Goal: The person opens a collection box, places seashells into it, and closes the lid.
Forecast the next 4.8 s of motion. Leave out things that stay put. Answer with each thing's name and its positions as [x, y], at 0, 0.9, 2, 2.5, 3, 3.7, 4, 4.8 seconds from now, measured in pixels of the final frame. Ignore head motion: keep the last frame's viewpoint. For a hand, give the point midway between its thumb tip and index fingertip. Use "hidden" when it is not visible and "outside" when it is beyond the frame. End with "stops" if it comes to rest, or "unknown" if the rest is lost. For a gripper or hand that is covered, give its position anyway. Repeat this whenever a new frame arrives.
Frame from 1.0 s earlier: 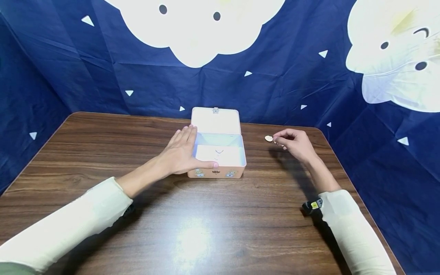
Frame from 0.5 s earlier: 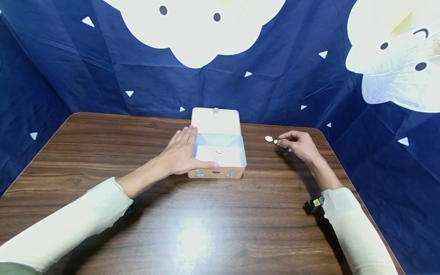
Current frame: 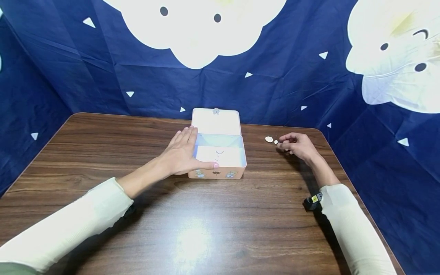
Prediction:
small round white seashell: hidden [279, 144] [281, 143] [284, 142] [281, 138] [266, 138] [260, 139] [241, 140]
right hand: [274, 143] [273, 145] [275, 145] [278, 143] [275, 139] [261, 139] [253, 140] [234, 141]

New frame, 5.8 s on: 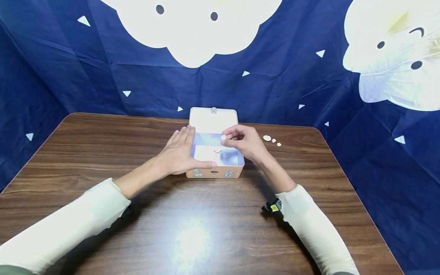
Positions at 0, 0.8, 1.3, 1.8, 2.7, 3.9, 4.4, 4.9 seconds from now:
small round white seashell: [223, 137] [217, 138] [218, 156] stops
right hand: [216, 139] [210, 140] [211, 140] [216, 139] [234, 137] [253, 140] [264, 141] [274, 141]

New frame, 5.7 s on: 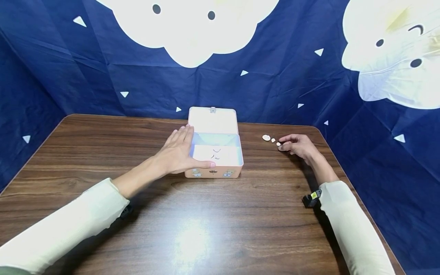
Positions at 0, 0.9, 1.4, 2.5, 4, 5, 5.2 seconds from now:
small white seashell: [278, 144] [279, 144] [280, 145] [273, 141] [242, 134] [225, 136] [224, 136]
right hand: [274, 144] [274, 146] [274, 146] [268, 142] [237, 136] [221, 137] [219, 137]

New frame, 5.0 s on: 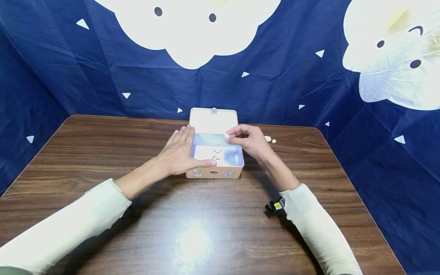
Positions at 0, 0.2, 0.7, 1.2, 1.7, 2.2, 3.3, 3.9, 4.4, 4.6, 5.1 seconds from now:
right hand: [222, 138] [220, 138] [220, 137] [229, 136] [240, 137] [249, 137] [265, 140] [272, 140] [272, 141] [271, 142] [268, 143]

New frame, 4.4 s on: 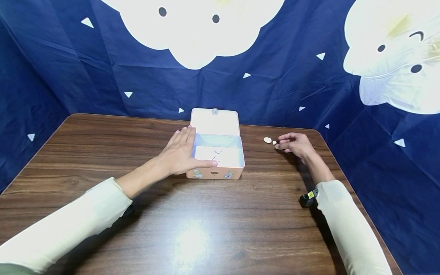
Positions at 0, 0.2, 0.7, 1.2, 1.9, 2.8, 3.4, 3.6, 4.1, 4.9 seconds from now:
small white seashell: [274, 143] [274, 143] [274, 143] [275, 142] [277, 143] [275, 140] [272, 140] [271, 140] [266, 137] [245, 133]
right hand: [272, 142] [272, 143] [269, 144] [269, 144] [272, 143] [270, 142] [267, 141] [266, 141] [261, 138] [239, 135]

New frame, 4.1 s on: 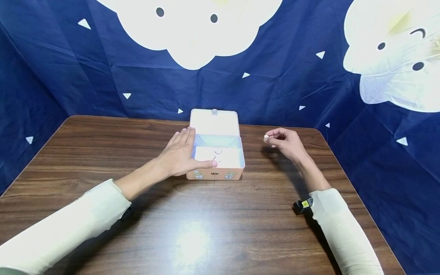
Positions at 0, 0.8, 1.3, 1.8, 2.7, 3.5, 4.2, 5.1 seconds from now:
small white seashell: [266, 137] [245, 133] [234, 133] [224, 137] hidden hidden hidden hidden
right hand: [261, 138] [239, 135] [228, 136] [218, 139] [215, 141] [251, 132] [268, 135] [263, 142]

